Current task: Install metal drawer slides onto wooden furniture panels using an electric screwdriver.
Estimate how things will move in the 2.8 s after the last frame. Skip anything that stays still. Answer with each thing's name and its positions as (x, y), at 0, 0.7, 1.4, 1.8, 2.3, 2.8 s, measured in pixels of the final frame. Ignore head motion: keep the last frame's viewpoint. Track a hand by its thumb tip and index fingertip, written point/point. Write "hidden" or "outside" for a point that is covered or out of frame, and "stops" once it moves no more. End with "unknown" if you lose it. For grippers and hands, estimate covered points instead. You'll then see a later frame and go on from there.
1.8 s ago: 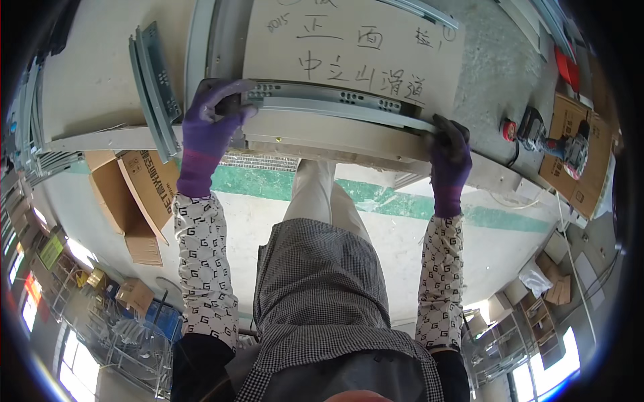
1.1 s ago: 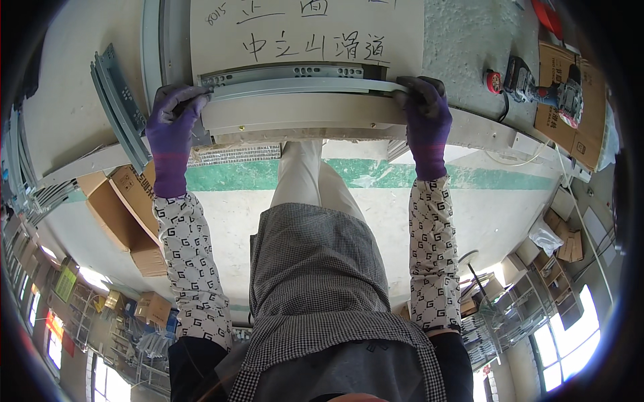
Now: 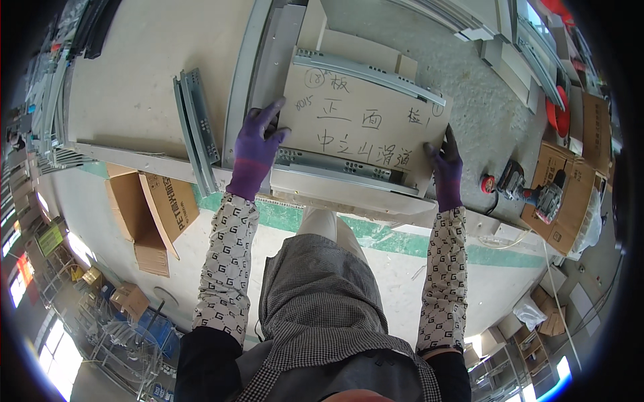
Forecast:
red bowl of screws: (556, 111) (556, 111) (556, 111) (552, 113) (568, 108) (529, 84)
left hand: (285, 133)/(281, 100) (286, 135)/(283, 102) (262, 128)/(260, 99) (297, 169)/(289, 145) (343, 185)/(336, 166) (425, 168)/(421, 145)
right hand: (429, 144)/(444, 125) (377, 90)/(373, 73) (459, 80)/(461, 65) (536, 107)/(536, 106) (558, 176)/(560, 171) (523, 113)/(517, 108)

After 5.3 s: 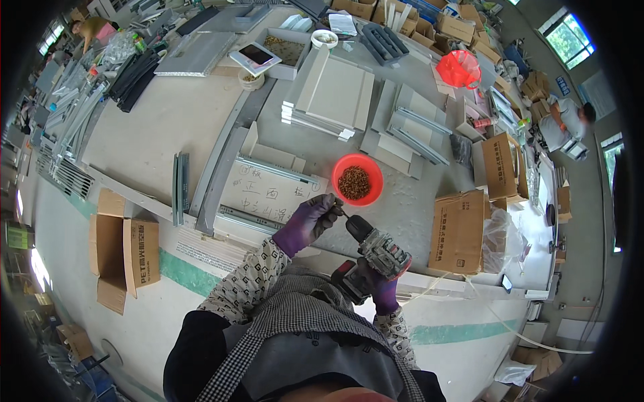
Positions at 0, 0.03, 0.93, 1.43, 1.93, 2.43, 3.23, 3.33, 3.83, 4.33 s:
worn gray cordless drill with black chuck: (377, 253) (374, 253) (313, 267) (311, 267) (412, 241) (415, 210) (423, 223) stops
left hand: (327, 196)/(337, 204) (323, 196)/(334, 204) (266, 217)/(267, 229) (270, 220)/(274, 227) (247, 216)/(248, 197) (313, 247)/(312, 257) (454, 377)/(448, 381) (464, 386)/(458, 389) (512, 338)/(508, 341) (523, 293)/(522, 295)
right hand: (364, 259)/(369, 253) (358, 261)/(363, 254) (310, 282)/(313, 271) (302, 284)/(306, 271) (390, 240)/(394, 232) (400, 211)/(411, 206) outside outside (470, 361)/(469, 359) (541, 280)/(544, 277)

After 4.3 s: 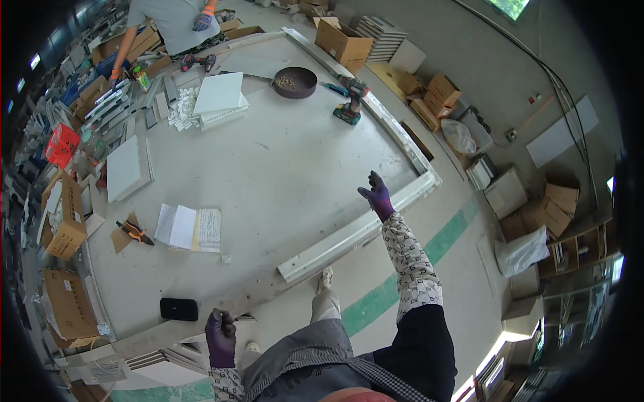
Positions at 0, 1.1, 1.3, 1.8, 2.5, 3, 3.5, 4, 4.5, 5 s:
black and red drill with green battery: (350, 98) (270, 392) outside hidden hidden hidden hidden hidden (51, 351) (51, 352)
left hand: (214, 312)/(222, 315) outside outside unknown
right hand: (358, 188)/(372, 171) (277, 377)/(274, 370) outside outside unknown

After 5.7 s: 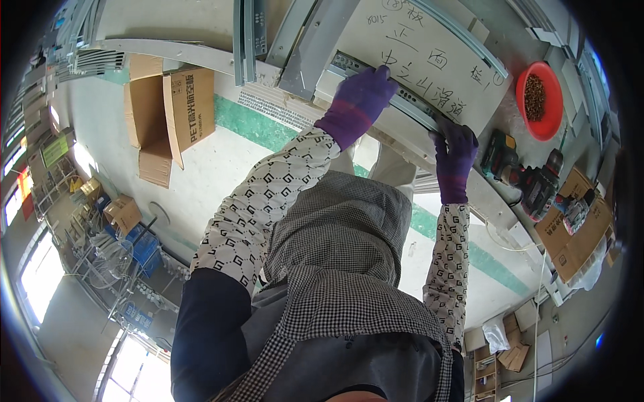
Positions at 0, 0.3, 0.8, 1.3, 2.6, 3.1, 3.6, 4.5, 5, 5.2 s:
left hand: (385, 98)/(387, 88) (381, 103)/(388, 85) (326, 66)/(333, 54) (329, 65)/(332, 58) (326, 64)/(328, 57) (324, 65)/(323, 55) (322, 68)/(318, 56) (323, 68)/(323, 61) (328, 69)/(327, 61) (323, 66)/(323, 58)
right hand: (434, 133)/(442, 117) (434, 134)/(440, 120) (432, 130)/(438, 116) (435, 133)/(440, 118) (431, 133)/(438, 119) (430, 132)/(438, 118) (441, 122)/(457, 103) (479, 83)/(510, 85) (483, 84)/(505, 85) (480, 83)/(504, 83)

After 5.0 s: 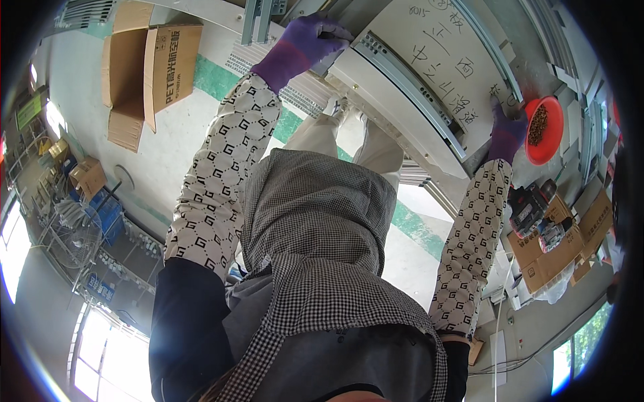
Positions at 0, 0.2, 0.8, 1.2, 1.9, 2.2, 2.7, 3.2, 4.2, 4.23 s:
metal drawer slide: (415, 89) (413, 88) (415, 92) (413, 93) (413, 93) (413, 93) (413, 92) (407, 90) (404, 98) (405, 98)
left hand: (346, 45)/(346, 37) (341, 41)/(341, 32) (363, 30)/(364, 24) (347, 33)/(347, 24) (329, 64)/(335, 55) (338, 46)/(343, 33) (362, 39)/(358, 31) (361, 39)/(359, 32) (347, 44)/(349, 27) (347, 43)/(348, 25)
right hand: (493, 97)/(512, 103) (490, 96)/(512, 101) (494, 99)/(507, 102) (498, 103)/(515, 107) (499, 109)/(518, 114) (502, 109)/(518, 110) (496, 108)/(516, 112) (489, 104)/(509, 107) (494, 37)/(499, 42) (492, 37)/(500, 43)

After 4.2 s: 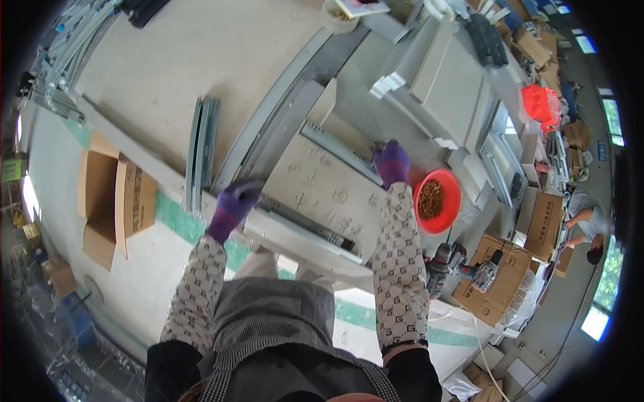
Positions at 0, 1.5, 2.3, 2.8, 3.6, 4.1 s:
metal drawer slide: (308, 229) (317, 215) (316, 214) (315, 216) stops
right hand: (376, 147)/(386, 148) (357, 252)/(364, 243) (354, 253)/(362, 242) stops

